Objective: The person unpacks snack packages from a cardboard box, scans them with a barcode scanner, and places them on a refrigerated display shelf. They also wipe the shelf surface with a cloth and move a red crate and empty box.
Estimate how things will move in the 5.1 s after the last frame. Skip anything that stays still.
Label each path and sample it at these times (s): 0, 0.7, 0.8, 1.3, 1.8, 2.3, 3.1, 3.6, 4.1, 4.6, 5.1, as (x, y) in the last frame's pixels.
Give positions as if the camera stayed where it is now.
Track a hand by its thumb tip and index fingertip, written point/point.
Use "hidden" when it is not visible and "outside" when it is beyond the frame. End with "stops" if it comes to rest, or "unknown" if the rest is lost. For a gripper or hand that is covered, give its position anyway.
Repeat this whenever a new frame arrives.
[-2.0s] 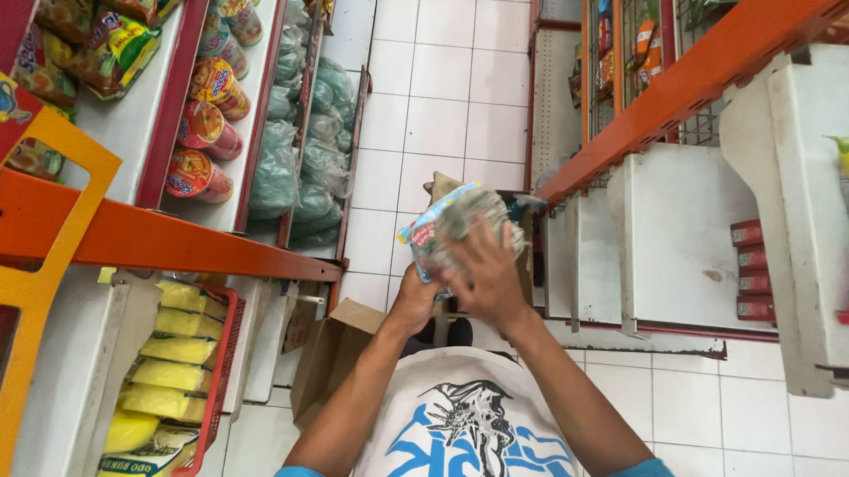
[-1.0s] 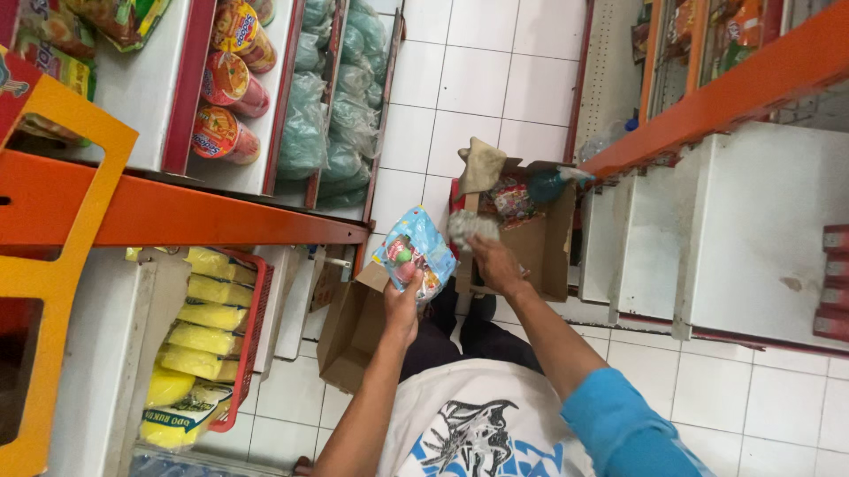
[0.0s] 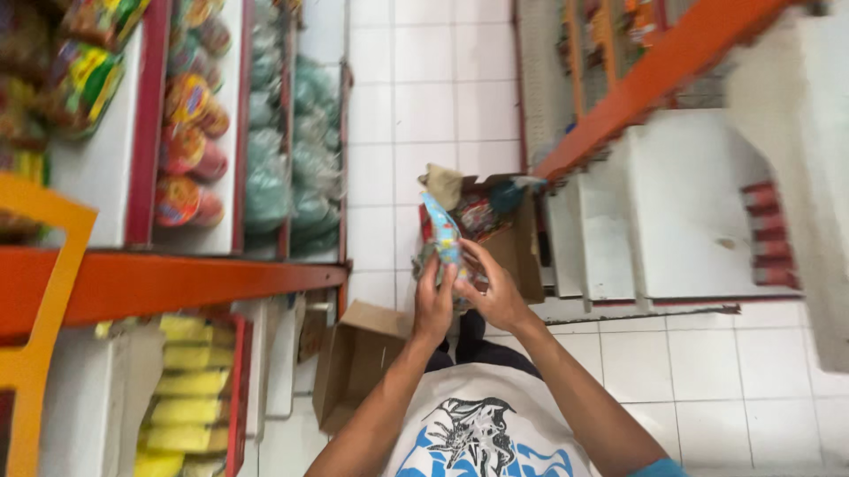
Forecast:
blue pudding package: (442, 236) (617, 248) (659, 237) (769, 164) (758, 140) (747, 115) outside stops
red and white jelly package: (485, 283) (485, 283) (485, 283) (485, 283) (485, 283) (485, 283) (485, 283) (485, 283) (485, 283) (481, 287) (468, 233)
left hand: (451, 269)/(452, 252) (600, 290)/(623, 253) (660, 306)/(686, 263) outside outside outside (549, 278)/(547, 273) (461, 278)/(463, 262) (455, 270)/(457, 255) (459, 285)/(464, 268) (466, 247)/(461, 238)
right hand: (454, 281)/(462, 241) (662, 363)/(721, 310) (749, 374)/outside outside outside outside (571, 276)/(571, 271) (492, 285)/(495, 279) (471, 253)/(474, 246) (492, 305)/(499, 301) (485, 264)/(490, 264)

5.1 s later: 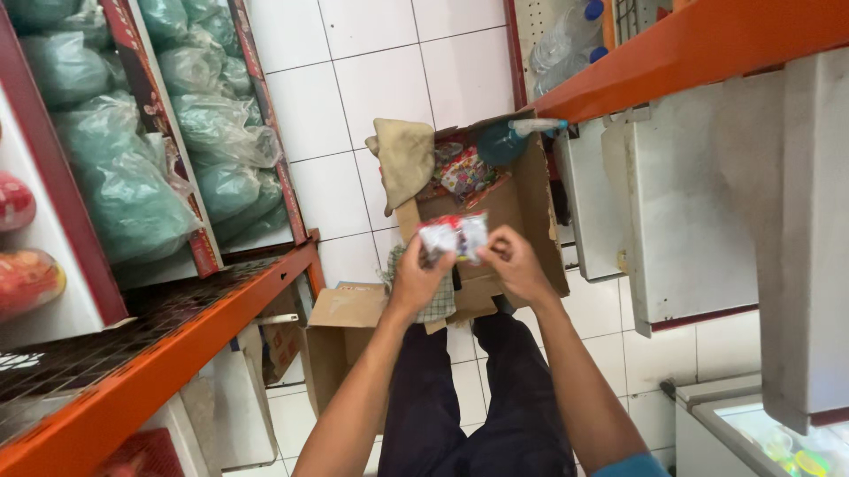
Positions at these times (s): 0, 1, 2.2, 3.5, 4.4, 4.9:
red and white jelly package: (452, 238) (430, 234) (450, 448) (446, 446) (396, 446) (399, 432)
black barcode scanner: (456, 237) (487, 237) (583, 387) (570, 399) (520, 470) (521, 465)
left hand: (452, 253)/(443, 232) (420, 240)/(419, 230) (454, 379)/(443, 332) (439, 358)/(449, 327) (422, 371)/(387, 316) (421, 365)/(387, 314)
right hand: (482, 252)/(488, 249) (495, 241)/(501, 215) (509, 373)/(534, 333) (499, 397)/(522, 354) (482, 472)/(497, 462) (485, 467)/(498, 460)

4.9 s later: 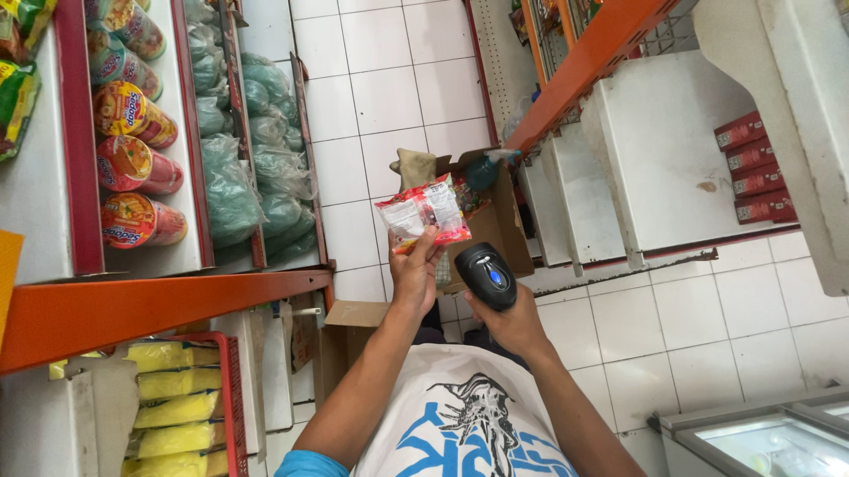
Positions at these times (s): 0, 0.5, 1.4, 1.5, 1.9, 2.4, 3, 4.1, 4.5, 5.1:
green checkered cloth: (442, 269) (442, 269) (442, 269) (442, 269) (442, 269) (442, 269) (442, 269) (540, 225) (661, 280) outside
red and white jelly package: (423, 215) (444, 228) (423, 212) (422, 212) (422, 212) (413, 224) (398, 261) (481, 251) (616, 265) outside
black barcode scanner: (486, 274) (515, 238) (491, 269) (490, 269) (487, 268) (500, 240) (464, 247) hidden hidden hidden
left hand: (430, 232)/(411, 214) (445, 243)/(443, 231) (428, 228)/(417, 213) (427, 228)/(418, 213) (427, 227)/(422, 214) (422, 237)/(402, 228) (405, 271)/(391, 265) (463, 269)/(481, 251) (559, 261)/(584, 255) outside
right hand: (467, 297)/(475, 300) (482, 252)/(490, 242) (472, 292)/(478, 290) (471, 292)/(477, 288) (469, 291)/(476, 283) (485, 255)/(487, 259) (463, 255)/(471, 245) (529, 254)/(544, 249) (656, 312)/(661, 294) outside

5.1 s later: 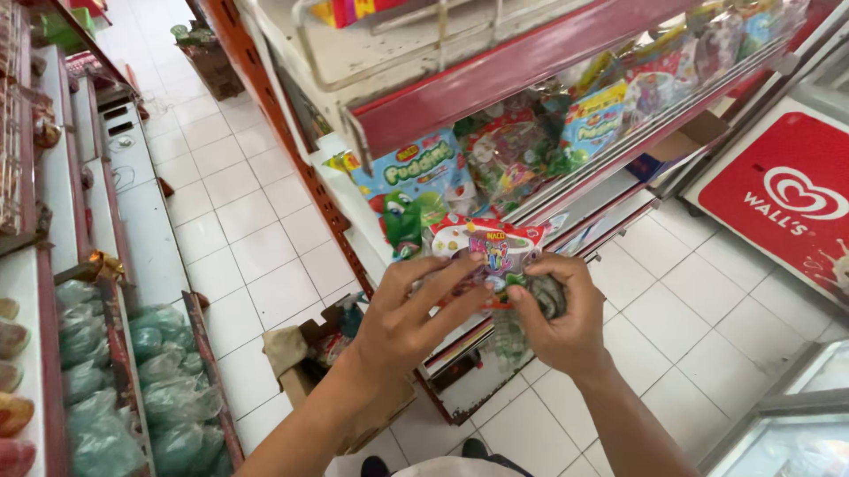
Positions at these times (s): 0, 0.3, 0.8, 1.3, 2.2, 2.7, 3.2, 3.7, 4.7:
green checkered cloth: (533, 302) (566, 243) (563, 169) (569, 185) (569, 217) (365, 354) (354, 404) (408, 372) (414, 381)
red and white jelly package: (486, 256) (525, 197) (523, 163) (510, 159) (515, 172) stops
red and white jelly package: (337, 351) (337, 351) (337, 351) (337, 351) (337, 351) (337, 351) (337, 351) (337, 351) (366, 394)
left hand: (456, 293)/(483, 285) (512, 255)/(528, 228) (524, 230)/(531, 188) (526, 236)/(524, 201) (541, 256)/(547, 209) (339, 387)/(326, 379) (303, 429)/(299, 414) (324, 399)/(319, 381) (329, 405)/(324, 393)
right hand: (515, 290)/(536, 267) (549, 217)/(570, 200) (560, 182)/(556, 174) (556, 176)/(561, 162) (574, 233)/(575, 224) (362, 406)/(349, 409) (359, 405)/(347, 391) (357, 375)/(356, 359) (378, 391)/(377, 383)

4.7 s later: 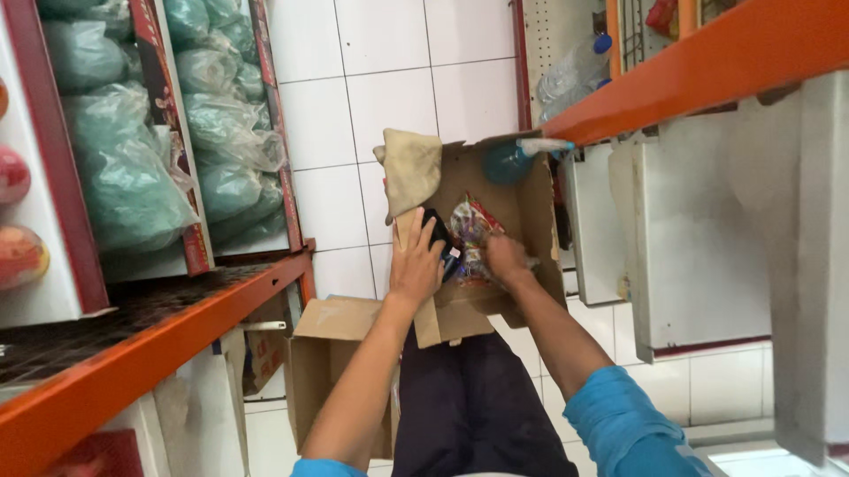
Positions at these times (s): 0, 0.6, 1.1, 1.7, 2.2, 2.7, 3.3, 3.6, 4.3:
green checkered cloth: (529, 261) (541, 384) (597, 463) outside outside outside outside outside outside
red and white jelly package: (472, 252) (476, 354) (459, 362) (621, 472) outside outside outside outside outside
left hand: (440, 266)/(438, 247) (484, 376)/(479, 300) (484, 372)/(488, 340) outside/(638, 430) outside/(719, 475) outside outside outside outside
right hand: (483, 250)/(484, 238) (500, 350)/(506, 337) outside/(628, 463) outside outside outside outside outside outside

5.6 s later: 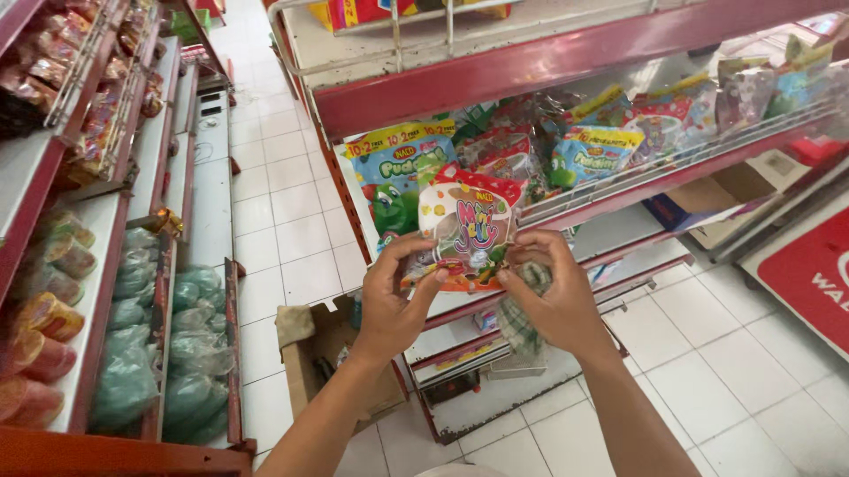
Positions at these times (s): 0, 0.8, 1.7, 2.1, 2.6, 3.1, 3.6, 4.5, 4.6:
green checkered cloth: (524, 311) (481, 247) (457, 297) (343, 405) (363, 392) (363, 373) (358, 385) (352, 369) (342, 359)
red and white jelly package: (467, 231) (410, 191) (413, 210) (413, 210) hidden hidden hidden hidden hidden
red and white jelly package: (353, 365) (353, 365) (353, 365) (353, 365) (353, 365) (356, 365) (367, 375) (318, 388) (309, 387)
left hand: (445, 273)/(432, 245) (399, 254)/(392, 246) (389, 307)/(363, 274) (301, 391)/(301, 393) (324, 415)/(325, 406) (357, 377)/(352, 365) (362, 388)/(366, 377) (304, 391)/(308, 396) (290, 392)/(296, 390)
right hand: (501, 272)/(521, 237) (463, 236)/(468, 220) (443, 293)/(449, 275) (346, 391)/(339, 379) (363, 382)/(375, 371) (364, 375)/(373, 374) (360, 384)/(367, 387) (351, 370)/(362, 369) (339, 367)/(351, 363)

